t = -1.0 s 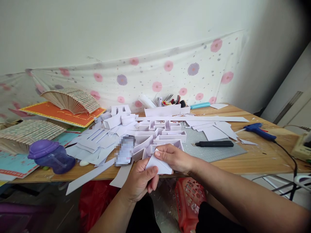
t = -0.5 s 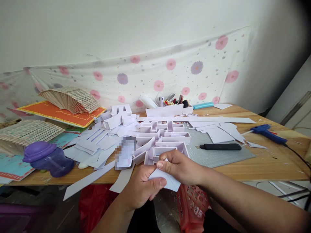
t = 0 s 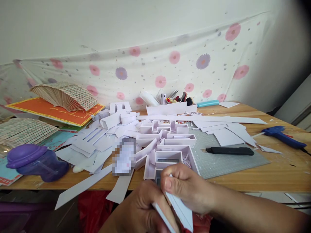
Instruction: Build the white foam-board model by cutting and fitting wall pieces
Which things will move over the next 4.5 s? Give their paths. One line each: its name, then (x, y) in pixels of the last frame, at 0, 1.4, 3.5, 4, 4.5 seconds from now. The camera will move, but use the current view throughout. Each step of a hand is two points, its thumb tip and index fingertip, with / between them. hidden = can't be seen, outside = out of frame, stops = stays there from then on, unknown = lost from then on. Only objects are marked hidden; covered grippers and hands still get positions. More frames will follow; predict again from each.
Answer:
small white foam-board piece: (164, 217) (150, 121) (135, 165) (134, 169) (138, 176)
tapered white foam-board piece: (181, 210) (183, 124) hidden hidden hidden
thin triangular foam-board scrap: (269, 150) (269, 150) (269, 150) (265, 147) (195, 125)
left hand: (165, 218)/outside (152, 120)/(151, 121) (140, 163)/(140, 160) (139, 169)/(141, 166) (144, 177)/(148, 177)
right hand: (162, 184)/(171, 194) (185, 125)/(183, 127) (228, 130)/(217, 125) (270, 148)/(263, 147) (197, 127)/(194, 128)

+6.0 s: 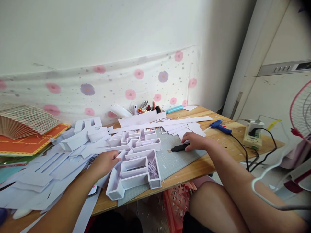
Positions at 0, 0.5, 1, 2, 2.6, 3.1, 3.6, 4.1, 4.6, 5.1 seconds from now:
white foam-board walled model: (135, 161) (121, 157) (105, 153) (131, 162) (99, 162) (119, 162) (137, 163) (153, 158) (151, 157) (151, 157)
long white foam-board strip: (163, 123) (163, 123) (163, 123) (163, 123) (163, 123) (163, 123) (163, 123) (163, 123) (159, 123) (154, 115)
black utility knife: (182, 148) (190, 134) (199, 135) (199, 135) (199, 135) (199, 135) (199, 135) (199, 135) hidden hidden
right hand: (187, 150)/(182, 145) (191, 136)/(191, 132) (161, 134)/(161, 130) (153, 122)/(152, 122) (157, 132)/(157, 129) (153, 135)/(153, 133) unknown

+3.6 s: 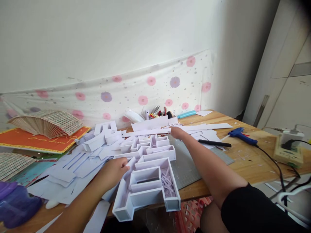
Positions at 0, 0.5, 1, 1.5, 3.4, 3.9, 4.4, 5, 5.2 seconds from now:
white foam-board walled model: (148, 168) (165, 164) stops
long white foam-board strip: (179, 129) (179, 129) (173, 129) (168, 121) hidden (108, 106) (121, 105) (120, 107) (118, 108)
white pen: (152, 138) (152, 138) (152, 138) (152, 138) (152, 126) (152, 118) (152, 110) stops
left hand: (127, 166)/(123, 170) (144, 160)/(143, 165) (120, 144)/(119, 148) (111, 144)/(112, 147) unknown

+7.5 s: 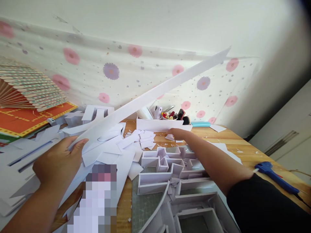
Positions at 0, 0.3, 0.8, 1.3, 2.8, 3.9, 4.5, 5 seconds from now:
long white foam-board strip: (147, 98) (146, 98) (147, 105) (147, 126) (146, 142) (137, 151) (117, 161) (134, 159)
small angular foam-board offcut: (170, 137) (170, 141) (182, 158) (187, 169) (177, 182) hidden hidden hidden
left hand: (84, 138)/(77, 141) (85, 139)/(77, 140) (92, 140)/(83, 139) (104, 145)/(95, 144) (110, 152)/(106, 151) (112, 154)/(116, 152) (122, 178)/(121, 179) (110, 159)/(107, 174)
right hand: (176, 139)/(166, 136) (175, 140)/(172, 138) (189, 161)/(195, 165) (195, 169)/(191, 172) (178, 185)/(168, 184) (166, 182)/(162, 185) (125, 168)/(124, 164) (102, 187)/(111, 181)

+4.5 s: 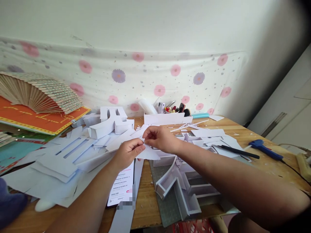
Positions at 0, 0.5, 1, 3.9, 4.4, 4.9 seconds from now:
long white foam-board strip: (139, 137) (151, 136) (154, 135) hidden hidden hidden
left hand: (145, 146)/(143, 150) (135, 136)/(133, 148) (127, 129)/(126, 141) unknown
right hand: (146, 142)/(145, 139) (132, 154)/(136, 153) (129, 152)/(125, 153) (190, 127)/(190, 125) unknown

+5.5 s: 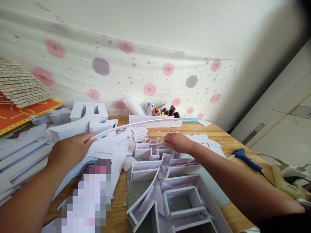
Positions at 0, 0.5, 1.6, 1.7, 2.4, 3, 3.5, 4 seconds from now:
right hand: (167, 143)/(166, 144) (172, 133)/(168, 134) (171, 138)/(170, 137) (173, 136)/(172, 136) (176, 141)/(175, 142) (179, 138)/(177, 137) (167, 133)/(167, 131) (157, 132)/(157, 131)

